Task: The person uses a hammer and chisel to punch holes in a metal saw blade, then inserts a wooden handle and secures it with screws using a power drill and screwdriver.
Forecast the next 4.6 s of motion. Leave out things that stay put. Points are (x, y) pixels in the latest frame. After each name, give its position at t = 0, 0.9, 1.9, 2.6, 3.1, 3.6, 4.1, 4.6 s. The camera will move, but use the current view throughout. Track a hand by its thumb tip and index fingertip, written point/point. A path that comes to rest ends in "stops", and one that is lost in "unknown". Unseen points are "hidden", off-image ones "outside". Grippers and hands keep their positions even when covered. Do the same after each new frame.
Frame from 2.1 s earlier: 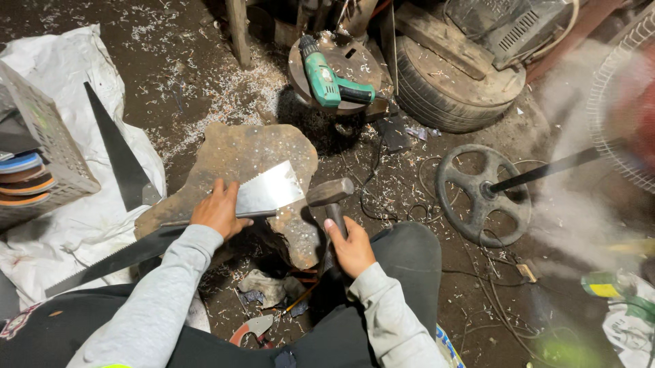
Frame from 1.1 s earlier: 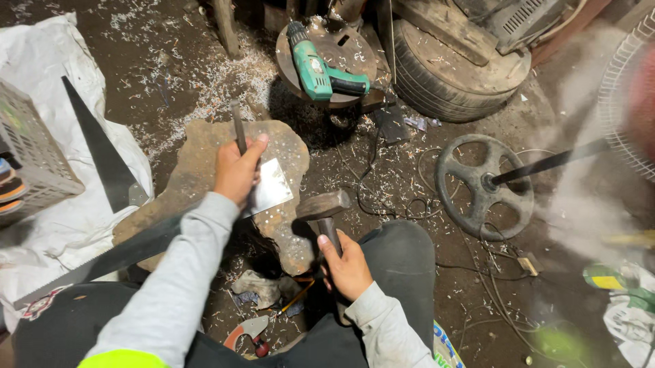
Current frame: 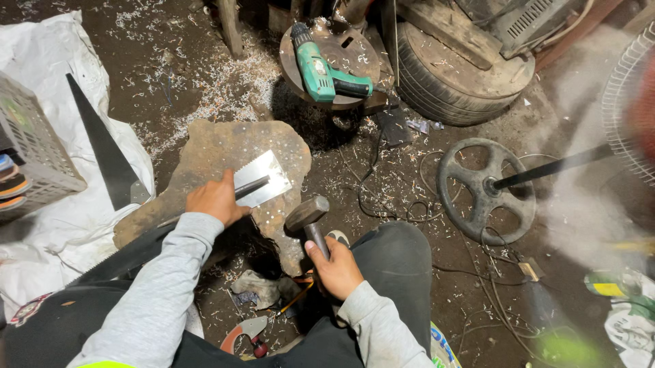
short steel sledge hammer: (313, 233) (316, 228) (316, 230) (319, 229) (332, 183) (505, 231) (388, 219) (333, 267)
steel punch chisel: (220, 199) (247, 155) (243, 155) (251, 156) (283, 188) (291, 188) (250, 162) (251, 162)
left hand: (250, 213)/(229, 170) (252, 129)/(253, 156) (248, 131)/(249, 158) (263, 139)/(266, 168) (296, 174)/(297, 181) (300, 183)/(302, 185) (262, 145)/(267, 171) (264, 148)/(267, 177)
right hand: (309, 244)/(311, 254) (312, 240)/(310, 249) (311, 241)/(311, 251) (316, 244)/(317, 254) (334, 214)/(348, 200) (348, 212)/(340, 179) (379, 245)/(380, 241) (330, 284)/(334, 296)

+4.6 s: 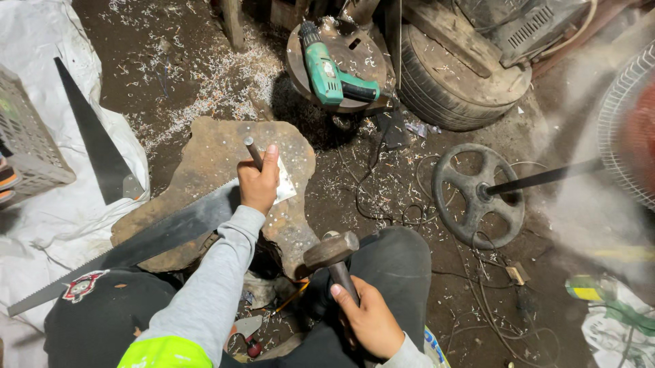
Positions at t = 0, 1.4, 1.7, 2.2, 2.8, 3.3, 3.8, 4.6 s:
short steel sledge hammer: (339, 272) (374, 203) (328, 191) (303, 193) (284, 196) (275, 202) (319, 193) (343, 187)
steel punch chisel: (259, 162) (285, 180) (273, 164) (268, 171) (257, 168) (232, 163) (158, 218) (196, 202)
shiny toothed saw blade: (172, 231) (172, 231) (172, 231) (172, 231) (172, 231) (172, 231) (147, 216) (186, 215)
left hand: (273, 148)/(274, 177) (301, 160)/(294, 175) (292, 157)/(285, 179) (288, 161)/(280, 173) (278, 156)/(287, 143) (240, 134)/(249, 120) (214, 216)/(212, 189) (234, 198)/(229, 190)
right hand: (336, 290)/(339, 301) (366, 225)/(377, 219) (319, 208)/(328, 210) (293, 205)/(308, 205) (285, 213)/(299, 204) (276, 222)/(292, 210) (313, 203)/(318, 204) (334, 197)/(332, 208)

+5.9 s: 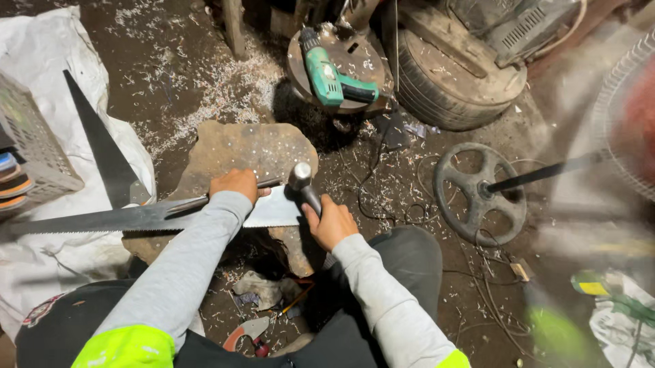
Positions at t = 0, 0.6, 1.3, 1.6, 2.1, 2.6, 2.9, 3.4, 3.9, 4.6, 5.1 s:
short steel sledge hammer: (306, 193) (339, 185) (293, 201) (292, 199) (299, 201) stops
steel punch chisel: (225, 197) (190, 208) outside (179, 364) (214, 302) (222, 255) (249, 308) (236, 327) stops
shiny toothed saw blade: (174, 216) (153, 244) outside outside outside (430, 326) (379, 226) (426, 157) (533, 146) outside outside
orange and grey saw handle: (244, 328) (244, 328) (244, 328) (244, 328) (244, 328) (244, 328) (244, 328) hidden hidden (214, 298) (208, 307)
left hand: (271, 193)/(249, 185) (243, 202)/(221, 194) outside outside (231, 303)/(231, 292) (236, 264)/(227, 277) (240, 315)/(240, 306) (277, 317)/(276, 306) (273, 315)/(288, 289) (222, 299)/(229, 264) (211, 302)/(227, 267)
right hand: (306, 209)/(321, 203) (330, 196)/(331, 204) (296, 231)/(310, 210) (296, 231)/(309, 209) (292, 257)/(287, 221) (445, 230)/(443, 212) (401, 216)/(370, 198) (458, 152)/(430, 146) (535, 167)/(558, 146) (282, 341)/(321, 321) (272, 334)/(313, 320)

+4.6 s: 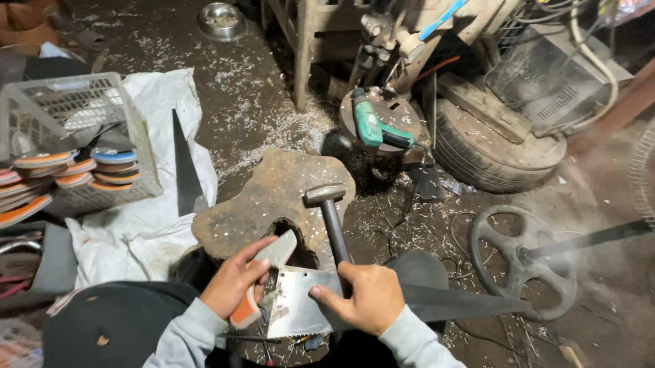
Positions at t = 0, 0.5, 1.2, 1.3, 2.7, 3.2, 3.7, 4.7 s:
shiny toothed saw blade: (384, 303) (370, 302) (394, 299) (395, 295) (419, 283) (421, 279) (447, 249) (464, 254)
orange and grey saw handle: (256, 274) (246, 274) (271, 292) (272, 290) (278, 287) (280, 283) (299, 246) (318, 252)
left hand: (266, 265)/(274, 242) (261, 257)/(275, 238) (289, 298)/(305, 272) (291, 298)/(307, 273) (297, 301)/(306, 267) (298, 296)/(307, 262) (303, 263)/(323, 220) (315, 265)/(339, 223)
right hand: (315, 289)/(347, 286) (306, 287)/(340, 288) (324, 292)/(357, 286) (326, 292)/(359, 285) (337, 285)/(382, 281) (339, 280)/(381, 275) (361, 247)/(413, 243) (374, 251)/(433, 252)

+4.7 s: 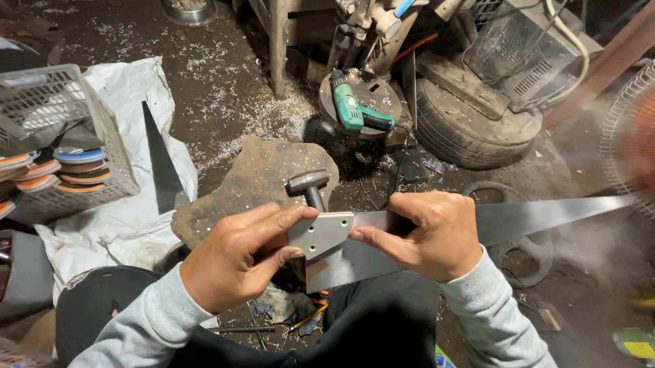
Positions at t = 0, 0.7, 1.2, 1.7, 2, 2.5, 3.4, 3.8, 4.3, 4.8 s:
shiny toothed saw blade: (445, 231) (437, 231) (376, 247) (317, 259) (336, 287) (378, 258) stops
orange and grey saw handle: (292, 238) (282, 245) (214, 306) (201, 305) (218, 327) (209, 327) stops
clear plastic bottle: hidden hidden hidden (410, 275) (423, 285) (505, 242) (381, 295) (362, 297) (376, 296) (375, 300)
left hand: (295, 253)/(316, 208) (289, 261)/(302, 219) (271, 287)/(279, 284) (221, 298)/(228, 293) (251, 302)/(255, 299) (227, 223)/(259, 228) (253, 249)/(301, 247) (238, 251)/(284, 245) (244, 255)/(289, 247) (248, 256)/(292, 243)
right hand: (355, 234)/(414, 231) (343, 239)/(392, 230) (278, 273)/(315, 254) (436, 288)/(468, 277) (416, 282)/(433, 278) (480, 241)/(519, 225) (325, 312)/(288, 282) (321, 325)/(297, 278) (323, 325)/(307, 280) (322, 332)/(306, 281)

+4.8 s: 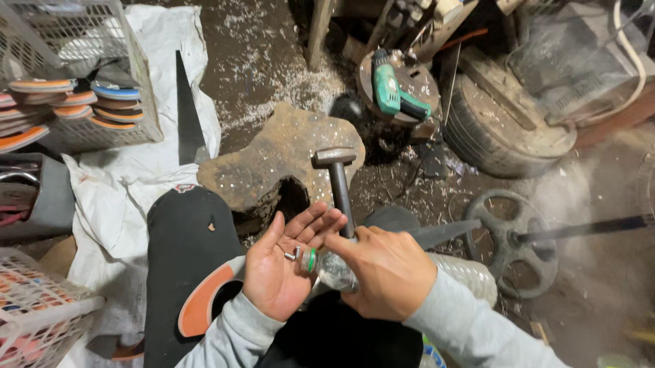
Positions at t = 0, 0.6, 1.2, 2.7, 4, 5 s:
clear plastic bottle: (409, 276) (508, 250) (417, 263) hidden hidden hidden
small metal screws: (293, 255) (277, 224) (265, 199) hidden (230, 224) hidden
left hand: (277, 214)/(322, 209) (225, 162)/(227, 199) (257, 173)/(282, 177) (227, 179)/(248, 190) (225, 181)/(252, 191) (204, 175)/(228, 187)
right hand: (343, 300)/(334, 248) (496, 254)/(532, 219) (413, 265)/(436, 257) (276, 264)/(271, 253) (264, 260)/(284, 254) (252, 271)/(245, 261)

